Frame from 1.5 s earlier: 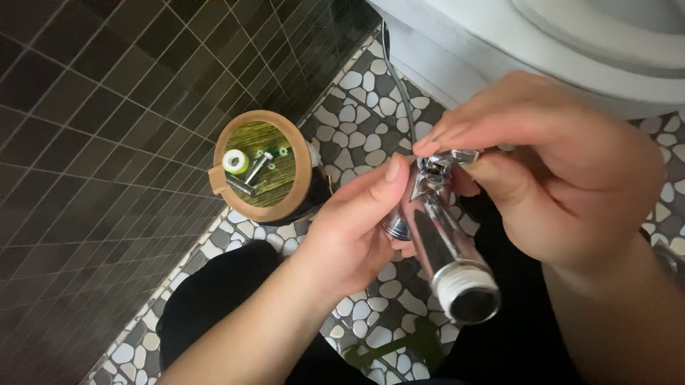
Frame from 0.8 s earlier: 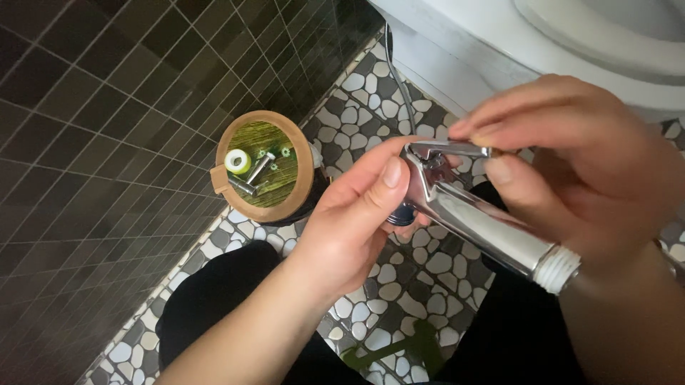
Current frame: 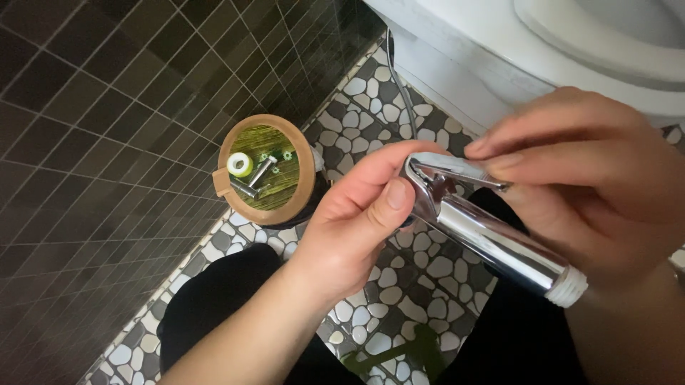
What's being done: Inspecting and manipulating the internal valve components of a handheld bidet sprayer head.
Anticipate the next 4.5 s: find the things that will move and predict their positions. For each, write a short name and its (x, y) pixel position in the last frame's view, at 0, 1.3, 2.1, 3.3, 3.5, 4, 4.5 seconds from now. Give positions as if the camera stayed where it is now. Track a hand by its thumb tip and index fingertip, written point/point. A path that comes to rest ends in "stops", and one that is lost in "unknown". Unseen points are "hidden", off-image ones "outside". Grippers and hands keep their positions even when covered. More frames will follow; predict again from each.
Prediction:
chrome bidet sprayer head: (476, 222) (456, 190) (404, 159) (396, 165) (394, 165) (386, 192) (377, 191)
left hand: (406, 192)/(436, 148) (398, 175)/(423, 126) (378, 162)/(388, 96) (351, 137)/(378, 97) (350, 134)/(379, 101) (344, 135)/(374, 156) (334, 134)/(367, 155)
right hand: (492, 185)/(496, 173) (515, 171)/(480, 157) (437, 188)/(409, 162) (419, 217)/(405, 148) (415, 203)/(401, 143) (396, 222)/(388, 173) (401, 208)/(372, 190)

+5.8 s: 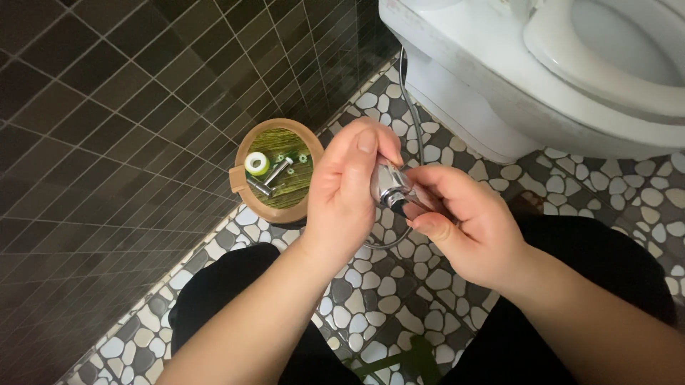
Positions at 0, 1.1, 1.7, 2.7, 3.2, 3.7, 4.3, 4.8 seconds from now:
chrome bidet sprayer head: (398, 192) (405, 190) (432, 209) (444, 208) (439, 205) (431, 203) (428, 204) (418, 200)
left hand: (368, 138)/(395, 160) (363, 128)/(391, 149) (393, 132)/(414, 175) (417, 160)/(421, 175) (424, 172)/(422, 178) (410, 164)/(414, 172) (404, 155)/(416, 176) (397, 151)/(415, 169)
right hand: (417, 221)/(409, 179) (420, 211)/(425, 180) (460, 193)/(460, 155) (469, 205)/(466, 165) (464, 212)/(460, 176) (460, 218)/(455, 192) (465, 207)/(450, 213) (446, 223)/(428, 232)

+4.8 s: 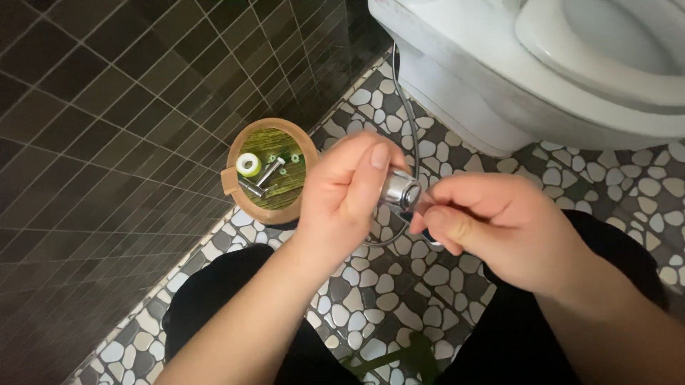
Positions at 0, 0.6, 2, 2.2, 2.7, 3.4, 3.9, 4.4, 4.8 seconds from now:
chrome bidet sprayer head: (407, 200) (401, 194) (402, 200) (412, 208) (425, 216) (441, 223) (448, 243) (436, 240) (423, 242)
left hand: (384, 152)/(403, 169) (370, 152)/(392, 162) (361, 135)/(386, 162) (365, 136)/(389, 159) (373, 144)/(399, 172) (388, 148)/(411, 191) (400, 158)/(423, 184) (421, 175)/(432, 201) (423, 179)/(442, 216)
right hand: (436, 222)/(418, 232) (426, 227)/(438, 192) (428, 227)/(437, 180) (434, 211)/(437, 166) (465, 196)/(438, 160) (473, 189)/(447, 159) (486, 203)/(453, 171) (463, 188)/(444, 170) (448, 187)/(442, 173)

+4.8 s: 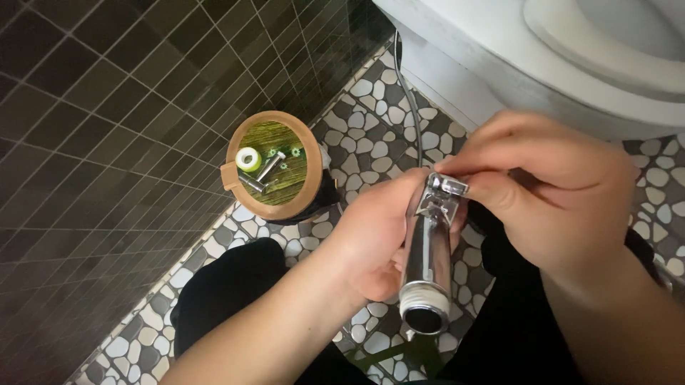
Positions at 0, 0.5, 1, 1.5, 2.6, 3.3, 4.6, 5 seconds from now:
chrome bidet sprayer head: (430, 242) (417, 251) (421, 251) (436, 244) (397, 199) (394, 142) (392, 156) (390, 157)
left hand: (431, 174)/(451, 214) (434, 177)/(454, 201) (431, 173)/(454, 202) (419, 169)/(439, 188) (363, 127)/(382, 157) (380, 127)/(392, 100) (367, 124)/(372, 128) (360, 130)/(370, 137)
right hand: (458, 184)/(452, 169) (452, 195)/(447, 176) (452, 186)/(448, 173) (449, 182)/(432, 167) (425, 209)/(412, 191) (425, 185)/(420, 167) (400, 196)/(411, 177) (396, 195)/(406, 177)

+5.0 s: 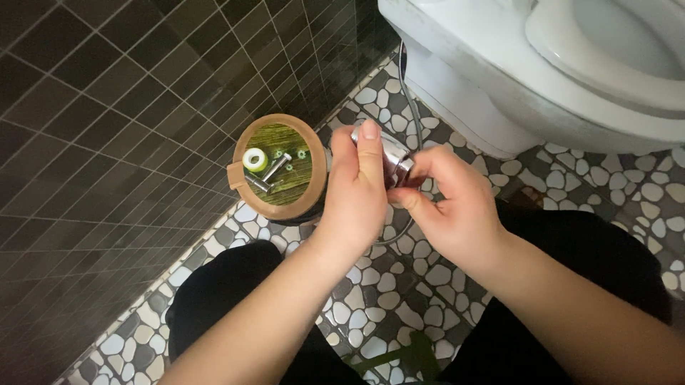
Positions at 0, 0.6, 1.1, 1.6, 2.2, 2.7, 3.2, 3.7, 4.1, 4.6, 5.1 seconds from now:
chrome bidet sprayer head: (393, 160) (375, 184) (379, 195) (395, 203) (387, 132) (376, 137) (387, 142) (386, 147) (380, 181) (385, 193) (401, 171)
left hand: (366, 133)/(374, 141) (360, 128)/(379, 156) (376, 137)/(403, 180) (395, 143)/(436, 170) (394, 143)/(404, 130) (369, 138)/(398, 134) (369, 124)/(416, 128) (371, 140)/(407, 136) (382, 200)/(412, 176) (396, 204)/(416, 171) (381, 183)/(435, 140)
right hand: (398, 197)/(409, 179) (413, 169)/(409, 152) (431, 175)/(426, 151) (458, 161)/(448, 153) (445, 164)/(427, 147) (450, 192)/(437, 164) (459, 192)/(442, 165) (474, 202)/(457, 173) (464, 219)/(456, 190) (470, 243)/(478, 209) (483, 251)/(484, 221)

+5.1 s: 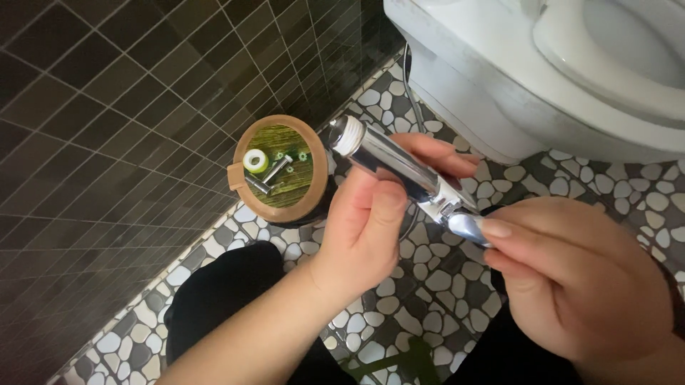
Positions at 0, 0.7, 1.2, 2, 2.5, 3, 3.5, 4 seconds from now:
chrome bidet sprayer head: (407, 176) (407, 180) (404, 199) (418, 212) (415, 211) (412, 164) (409, 153) (413, 159)
left hand: (389, 188)/(442, 147) (411, 195)/(432, 155) (423, 219)/(418, 170) (462, 232)/(442, 177) (441, 211)/(423, 172) (432, 183)/(405, 130) (422, 164)/(412, 139) (428, 169)/(416, 157)
right hand: (486, 257)/(488, 228) (482, 246)/(488, 233) (481, 237)/(493, 208) (455, 241)/(455, 227) (437, 238)/(437, 224) (427, 226)/(418, 224) (422, 234)/(421, 224) (424, 238)/(424, 228)

